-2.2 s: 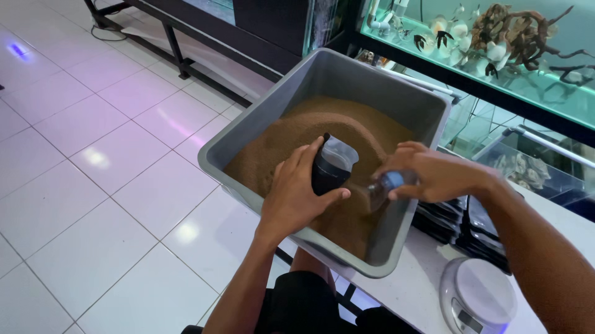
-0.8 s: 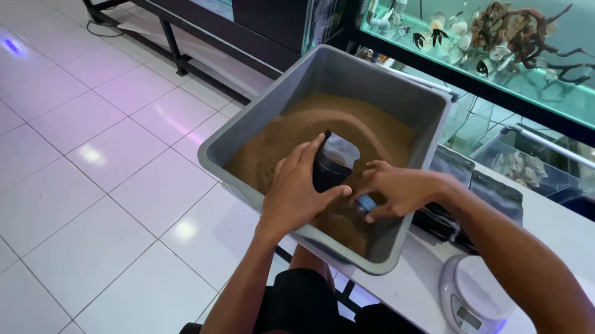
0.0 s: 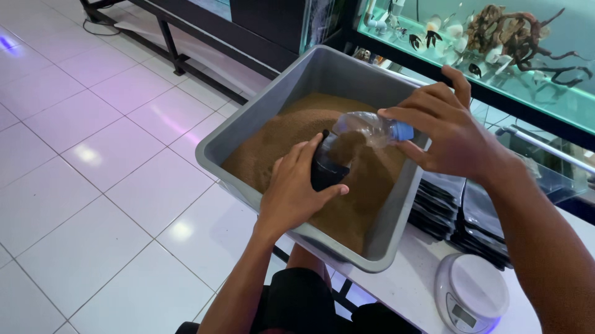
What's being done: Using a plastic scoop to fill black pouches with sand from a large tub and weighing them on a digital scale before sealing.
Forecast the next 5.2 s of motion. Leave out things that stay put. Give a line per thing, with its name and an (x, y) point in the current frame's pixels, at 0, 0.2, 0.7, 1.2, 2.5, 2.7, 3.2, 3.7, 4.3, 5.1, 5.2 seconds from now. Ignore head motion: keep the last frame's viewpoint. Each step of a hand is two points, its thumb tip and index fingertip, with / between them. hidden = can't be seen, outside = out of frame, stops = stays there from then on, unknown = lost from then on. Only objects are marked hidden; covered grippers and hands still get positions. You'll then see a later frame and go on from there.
black stand-up pouch: (328, 167) (330, 165) (330, 163) (331, 164) (336, 154) (381, 152) (565, 264) outside outside (522, 281) (512, 273)
clear plastic bottle scoop with blue cap: (369, 130) (378, 120) (356, 211) (394, 139) (334, 213) (342, 214) stops
left hand: (346, 190)/(319, 135) (345, 190)/(319, 135) (345, 194)/(318, 133) (345, 190)/(320, 136) (358, 170)/(330, 123) (408, 172)/(376, 115) (552, 253)/(573, 222) outside outside (483, 276)/(501, 270) (474, 270)/(489, 262)
right hand: (394, 140)/(383, 116) (401, 133)/(390, 107) (361, 229)/(352, 214) (415, 148)/(400, 126) (328, 213)/(338, 187) (364, 194)/(368, 173) (567, 293)/(574, 294) outside outside (523, 313)/(529, 312) (511, 305)/(518, 304)

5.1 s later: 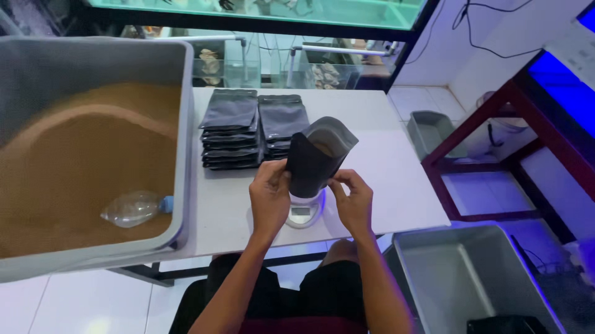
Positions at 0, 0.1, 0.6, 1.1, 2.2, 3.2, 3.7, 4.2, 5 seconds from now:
black stand-up pouch: (317, 159) (311, 157) (306, 161) (306, 161) (307, 167) (224, 155) (203, 151) (198, 149) (259, 152)
left hand: (287, 174)/(292, 161) (282, 174)/(285, 160) (255, 182)/(250, 170) (258, 186)/(256, 175) (274, 187)/(272, 173) (216, 174)/(200, 165) (207, 175)/(190, 162) (204, 173)/(186, 157) (232, 162)/(239, 150)
right hand: (329, 180)/(330, 177) (322, 180)/(324, 177) (332, 187)/(336, 169) (334, 189)/(335, 172) (323, 190)/(322, 183) (262, 180)/(282, 135) (243, 167)/(256, 113) (239, 164)/(247, 110) (272, 194)/(290, 157)

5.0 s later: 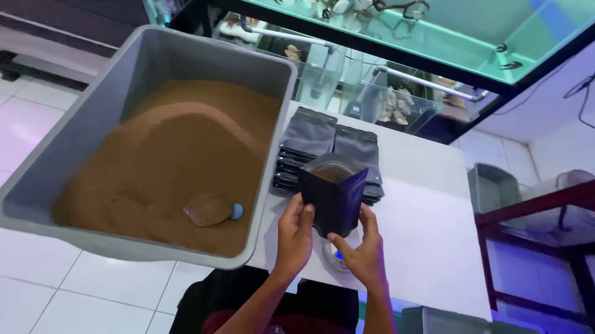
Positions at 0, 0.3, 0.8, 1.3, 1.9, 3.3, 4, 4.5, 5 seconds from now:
black stand-up pouch: (333, 195) (372, 212) (375, 218) (371, 217) (368, 213) (292, 183) (298, 183) (361, 206) (372, 216)
left hand: (311, 204)/(319, 191) (344, 211)/(353, 202) (354, 217)/(356, 196) (347, 215)/(348, 196) (346, 215)/(347, 211) (293, 214)/(284, 191) (291, 213)/(281, 190) (337, 208)/(343, 202) (349, 219)/(356, 206)
right hand: (331, 235)/(358, 204) (349, 239)/(373, 220) (357, 246)/(376, 226) (379, 239)/(383, 229) (379, 235)/(381, 237) (326, 211)/(355, 169) (323, 225)/(353, 191) (346, 237)/(366, 217) (351, 243)/(376, 217)

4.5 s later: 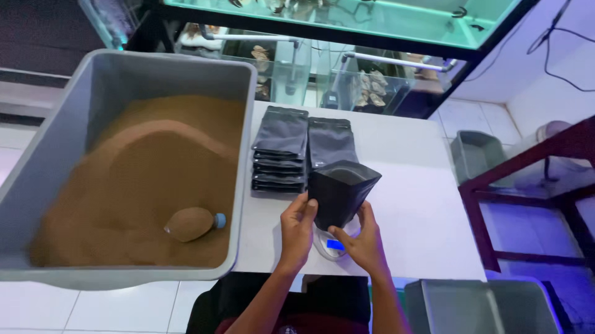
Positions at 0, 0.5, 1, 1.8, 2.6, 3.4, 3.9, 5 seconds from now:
black stand-up pouch: (339, 193) (354, 200) (352, 201) (352, 199) (292, 188) (261, 181) (269, 181) (354, 199)
left hand: (315, 200)/(321, 192) (330, 208)/(334, 194) (323, 209)/(324, 189) (332, 208)/(333, 195) (277, 207)/(282, 196) (260, 209)/(255, 191) (264, 208)/(254, 185) (328, 204)/(332, 189)
right hand: (331, 226)/(346, 202) (337, 231)/(357, 200) (359, 230)/(373, 207) (353, 231)/(365, 210) (317, 226)/(348, 179) (296, 200)/(312, 152) (307, 211)/(327, 176) (338, 229)/(358, 200)

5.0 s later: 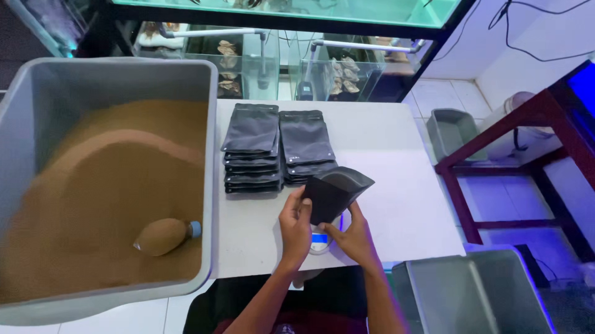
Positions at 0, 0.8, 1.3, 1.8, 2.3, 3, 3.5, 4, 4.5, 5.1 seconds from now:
black stand-up pouch: (334, 194) (331, 197) (333, 196) (381, 211) (384, 224) (380, 233) (384, 235) stops
left hand: (307, 202)/(310, 187) (288, 201)/(291, 185) (310, 203)/(309, 192) (358, 205)/(358, 198) (363, 217)/(366, 209) (380, 238)/(381, 212) (394, 233)/(396, 221) (398, 235)/(397, 228) (398, 236)/(398, 229) (390, 233)/(389, 229)
right hand: (321, 226)/(338, 194) (346, 220)/(356, 197) (354, 204)/(354, 202) (404, 220)/(402, 224) (399, 235)/(401, 232) (388, 242)/(410, 216) (392, 233)/(403, 227) (392, 234)/(400, 231) (393, 233)/(400, 232) (399, 238)/(405, 236)

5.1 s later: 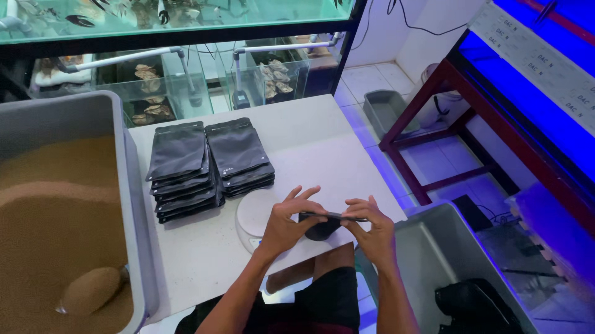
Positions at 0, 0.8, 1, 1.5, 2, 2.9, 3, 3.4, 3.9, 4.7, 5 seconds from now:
black stand-up pouch: (324, 225) (326, 224) (326, 222) (322, 225) (324, 223) (408, 244) (423, 252) (479, 306) (485, 317) (455, 308) (463, 307)
left hand: (328, 218)/(326, 214) (322, 215)/(320, 210) (336, 223)/(330, 209) (335, 217)/(332, 211) (321, 212)/(322, 205) (410, 245)/(413, 228) (423, 254)/(426, 238) (475, 312)/(482, 292) (478, 316)/(468, 289) (445, 325)/(431, 291) (452, 314)/(443, 281)
right hand: (340, 220)/(344, 217) (343, 220)/(349, 213) (334, 221)/(343, 208) (333, 217)/(344, 215) (348, 212)/(351, 209) (429, 240)/(429, 237) (445, 249)/(446, 247) (514, 309)/(515, 308) (515, 322)/(516, 319) (465, 316)/(465, 310) (475, 313)/(480, 307)

